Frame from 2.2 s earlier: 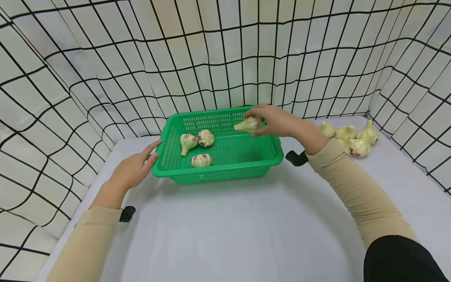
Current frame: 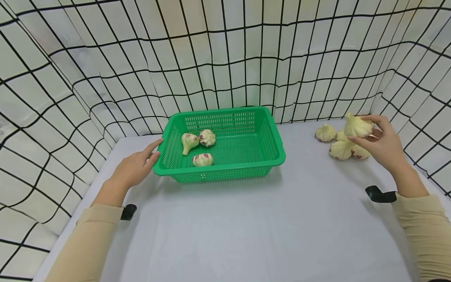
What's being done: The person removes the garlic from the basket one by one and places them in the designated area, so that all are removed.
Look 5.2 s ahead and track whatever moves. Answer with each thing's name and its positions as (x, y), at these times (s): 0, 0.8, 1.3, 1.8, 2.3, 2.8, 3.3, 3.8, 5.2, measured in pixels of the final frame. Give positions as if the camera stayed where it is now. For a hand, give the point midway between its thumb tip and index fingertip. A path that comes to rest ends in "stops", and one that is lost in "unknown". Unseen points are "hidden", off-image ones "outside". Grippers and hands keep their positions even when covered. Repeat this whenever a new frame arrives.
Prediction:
white garlic bulb: (358, 128) (398, 138) (393, 149) (387, 152) stops
right hand: (345, 129) (384, 132) (387, 145) (380, 146) (377, 147) (376, 147) (378, 148) (378, 131) (283, 120)

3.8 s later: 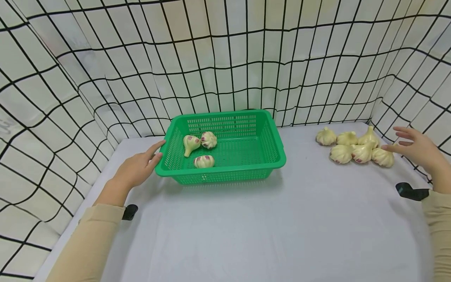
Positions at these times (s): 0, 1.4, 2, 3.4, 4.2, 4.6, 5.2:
right hand: (378, 135) (284, 123) (248, 132) (193, 154) (191, 162) (197, 159) (198, 154)

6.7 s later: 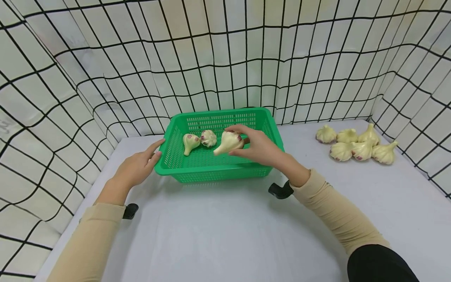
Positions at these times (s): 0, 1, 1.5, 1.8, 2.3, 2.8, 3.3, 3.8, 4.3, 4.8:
purple-streaked garlic bulb: (230, 142) (282, 138) (297, 142) (309, 146) (326, 157) (342, 164) (348, 170) (350, 171) stops
right hand: (219, 142) (272, 137) (287, 141) (299, 146) (317, 157) (334, 163) (340, 167) (344, 167) (346, 167) (349, 164)

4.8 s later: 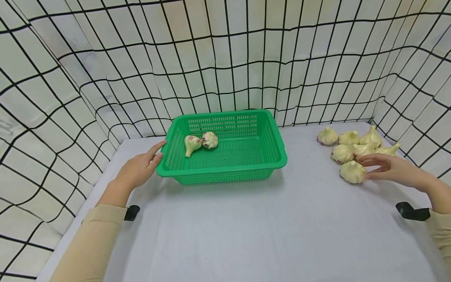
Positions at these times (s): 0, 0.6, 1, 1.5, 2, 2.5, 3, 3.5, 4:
right hand: (351, 166) (353, 151) (323, 136) (287, 126) (257, 118) (227, 125) (210, 130) (203, 134) (199, 140)

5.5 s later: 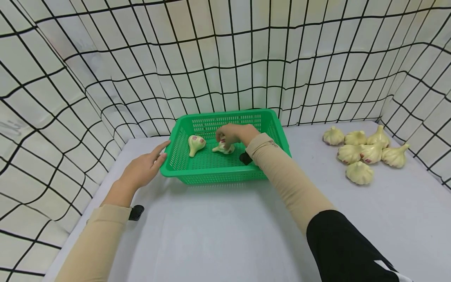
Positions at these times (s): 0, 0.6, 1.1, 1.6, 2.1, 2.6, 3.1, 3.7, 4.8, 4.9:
purple-streaked garlic bulb: (225, 146) (226, 143) (226, 136) (231, 136) (242, 137) (261, 142) (279, 150) (300, 154) (356, 147) (360, 147)
right hand: (212, 146) (214, 142) (216, 137) (223, 137) (236, 141) (256, 144) (274, 153) (296, 154) (350, 150) (354, 150)

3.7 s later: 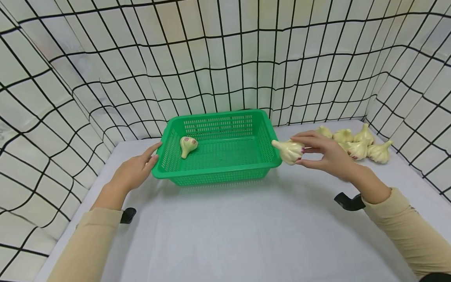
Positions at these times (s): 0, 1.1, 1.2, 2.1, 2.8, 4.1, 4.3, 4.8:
purple-streaked garlic bulb: (290, 152) (343, 145) (346, 145) (375, 156) (372, 169) (369, 165) stops
right hand: (286, 153) (337, 147) (341, 148) (373, 159) (366, 169) (364, 167) (367, 164) (371, 150)

